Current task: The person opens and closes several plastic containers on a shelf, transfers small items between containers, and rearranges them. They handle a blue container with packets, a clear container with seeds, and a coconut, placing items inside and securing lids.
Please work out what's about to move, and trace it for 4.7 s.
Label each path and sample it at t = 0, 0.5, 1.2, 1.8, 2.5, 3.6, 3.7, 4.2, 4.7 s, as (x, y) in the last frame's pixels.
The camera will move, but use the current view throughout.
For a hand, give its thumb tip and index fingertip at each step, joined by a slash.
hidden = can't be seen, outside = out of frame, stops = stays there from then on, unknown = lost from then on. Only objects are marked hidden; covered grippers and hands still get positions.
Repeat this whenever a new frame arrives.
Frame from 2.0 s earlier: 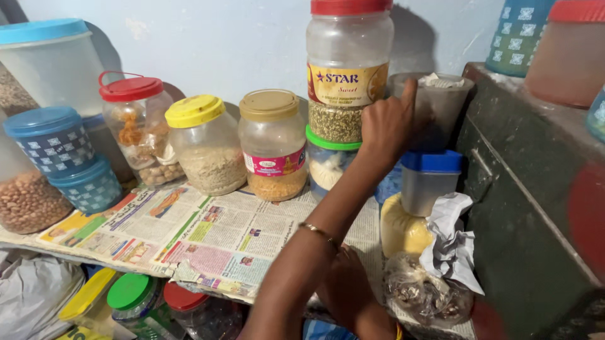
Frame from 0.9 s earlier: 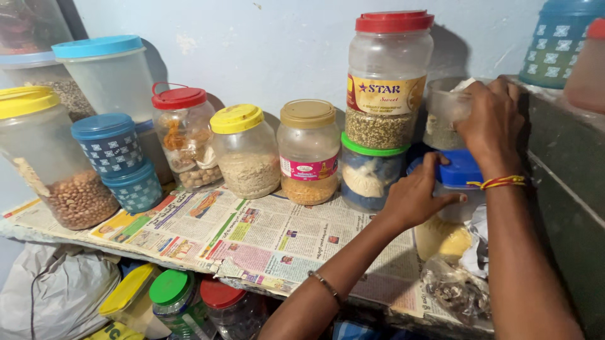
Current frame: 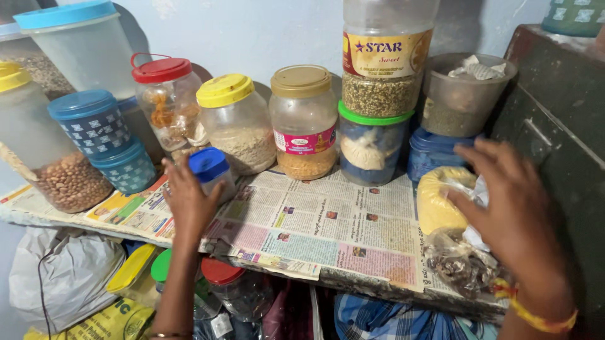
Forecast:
bag of yellow flour: (442, 200) (462, 198) (460, 216) (371, 201) (251, 194) (256, 205) stops
clear bag of dark spices: (459, 263) (459, 263) (455, 271) (437, 250) (320, 215) stops
crumpled white paper: (475, 212) (473, 217) (460, 232) (460, 232) (383, 190) (461, 203) (476, 236) (453, 212) (460, 317)
left hand: (226, 182)/(187, 153) (455, 215)/(470, 188) (455, 202)/(460, 193) (360, 167)/(363, 160) (295, 228)/(296, 216) (398, 239)/(406, 214) (400, 235)/(405, 210) (398, 227)/(402, 210) (401, 230)/(404, 212)
right hand: (450, 199)/(466, 153) (475, 257)/(463, 238) (470, 272)/(461, 253) (440, 234)/(442, 220) (391, 184)/(375, 174) (463, 200)/(465, 199) (463, 210)/(446, 206) (456, 216)/(450, 205) (457, 302)/(453, 298)

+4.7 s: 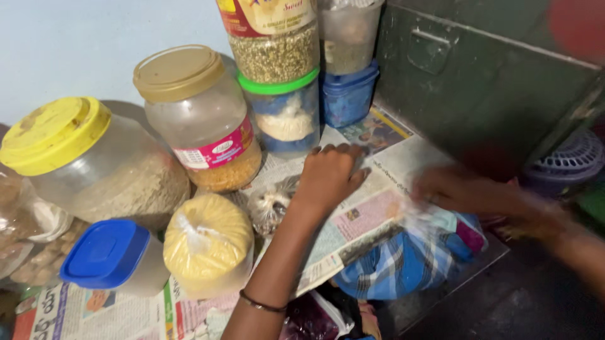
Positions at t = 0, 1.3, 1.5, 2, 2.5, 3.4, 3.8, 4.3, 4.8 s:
bag of yellow flour: (208, 244) (208, 244) (208, 244) (208, 244) (207, 244) (219, 247) (212, 242) (193, 239) (181, 242)
clear bag of dark spices: (271, 205) (271, 205) (271, 205) (271, 205) (271, 205) (320, 224) (424, 182) (413, 182) (400, 185)
crumpled white paper: (416, 210) (465, 252) (471, 236) (354, 177) (277, 166) (279, 185) stops
left hand: (365, 174)/(357, 155) (435, 293)/(440, 267) (430, 290)/(426, 264) (422, 289)/(427, 279) (175, 255)/(159, 241) (185, 254)/(194, 242) (211, 237)/(185, 229) (208, 229)/(166, 238) (200, 229)/(153, 241)
right hand: (425, 202)/(420, 200) (486, 251)/(472, 248) (500, 239)/(484, 235) (392, 189)/(374, 191) (296, 178)/(278, 182) (324, 212)/(309, 202) (444, 174)/(433, 160) (449, 176)/(438, 162) (438, 180)/(426, 168)

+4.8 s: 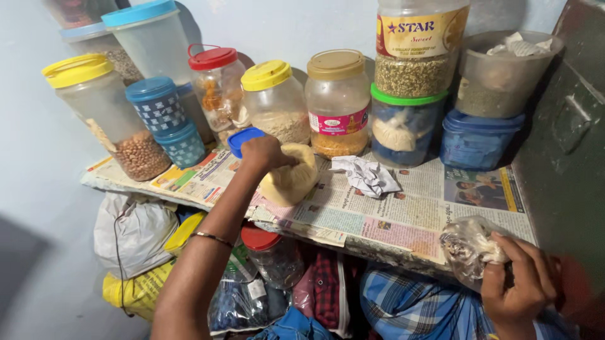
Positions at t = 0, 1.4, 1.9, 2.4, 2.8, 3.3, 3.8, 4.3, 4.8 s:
small clear container with blue lid: (244, 144) (244, 144) (244, 144) (244, 144) (244, 144) (254, 155) (246, 162) (251, 171) (259, 169)
bag of yellow flour: (290, 175) (500, 195) (509, 192) (489, 190) stops
clear bag of dark spices: (473, 248) (498, 265) (493, 261) (492, 245) (491, 247) hidden hidden hidden hidden
left hand: (296, 164)/(273, 154) (519, 149)/(506, 158) (492, 198)/(476, 161) (474, 208)/(471, 171) (323, 152)/(313, 133) (252, 168)/(230, 137) (241, 178)/(239, 145) (247, 183)/(247, 160) (253, 181)/(249, 154)
right hand: (502, 260)/(498, 240) (525, 276)/(518, 250) (483, 273)/(508, 246) (494, 261)/(487, 242) (480, 266)/(504, 243) (343, 197)/(349, 165) (207, 144)/(216, 136) (200, 152)/(218, 147) (220, 152)/(232, 148)

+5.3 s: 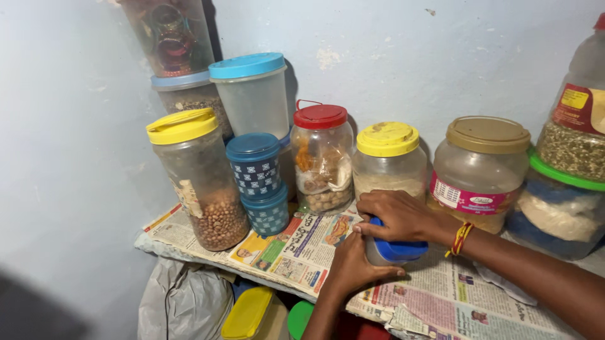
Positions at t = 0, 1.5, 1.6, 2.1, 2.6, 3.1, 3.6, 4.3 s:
small clear container with blue lid: (395, 246) (396, 240) (402, 245) outside outside outside hidden hidden
crumpled white paper: (501, 281) (501, 281) (501, 281) (501, 281) (501, 281) (501, 281) (501, 281) (450, 243)
left hand: (403, 276)/(378, 230) (398, 267)/(378, 222) (406, 271)/(383, 220) (414, 260)/(401, 226) (405, 260)/(394, 232) (396, 256)/(386, 232) (305, 204)/(278, 183) (286, 161)/(240, 143)
right hand: (357, 231)/(373, 221) (391, 268)/(385, 216) (401, 276)/(395, 214) outside outside outside (433, 279)/(417, 236) (484, 273)/(468, 243)

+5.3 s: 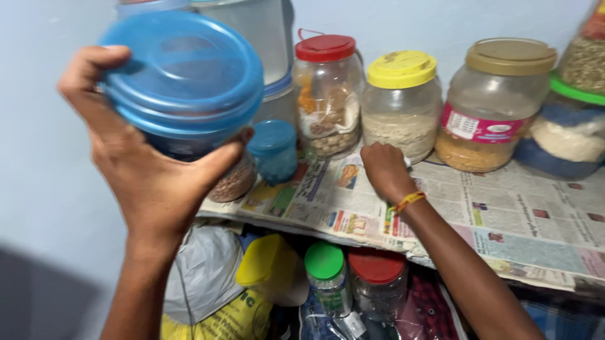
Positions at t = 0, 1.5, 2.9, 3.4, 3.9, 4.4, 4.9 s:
crumpled white paper: (405, 162) hidden (341, 160) stops
blue patterned container: (184, 118) (332, 194) (331, 213) (330, 205) (416, 175) (373, 159) (353, 174)
round blue lid: (180, 68) (336, 167) (318, 168) (488, 157) (600, 194) stops
dried coconut half: hidden hidden (325, 189) (337, 180) (418, 178) (503, 175) (484, 175)
left hand: (239, 143)/(118, 69) (341, 202)/(308, 147) (341, 226)/(310, 176) (345, 221)/(316, 170) (432, 170)/(467, 137) (393, 179)/(423, 127) (391, 184)/(332, 139)
right hand: (371, 160)/(371, 162) (364, 200)/(351, 169) (321, 193)/(303, 170) (505, 178)/(498, 156) (492, 224)/(488, 172) (461, 212)/(460, 150) (446, 205)/(439, 155)

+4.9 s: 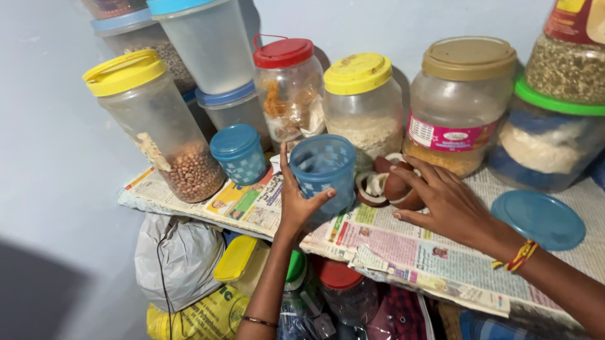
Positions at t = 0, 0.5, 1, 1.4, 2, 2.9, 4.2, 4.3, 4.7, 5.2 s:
blue patterned container: (323, 176) (318, 176) (318, 176) (316, 178) (317, 178) (323, 184) (336, 188) stops
dried coconut half: (405, 192) (406, 186) (425, 242) stops
dried coconut half: (401, 175) (420, 163) (452, 183) (485, 203) stops
small dried coconut half: (372, 188) (372, 188) (372, 188) (367, 196) (367, 204) (384, 212) stops
brown coconut piece: hidden (383, 184) (383, 184) (380, 194) (375, 206) (389, 246) (374, 198) hidden hidden hidden
left hand: (337, 191)/(282, 142) (330, 191)/(284, 145) (331, 190)/(285, 145) (329, 189)/(281, 146) (332, 190)/(282, 147) (334, 193)/(290, 150) (341, 200)/(307, 150) stops
right hand: (395, 216)/(393, 163) (410, 191)/(421, 153) (427, 189)/(426, 165) (369, 196)/(357, 170) (376, 217)/(361, 183) (385, 197)/(369, 190) (379, 221)/(372, 209) (377, 205)/(373, 190) (383, 213)/(370, 196) (404, 228)/(378, 194)

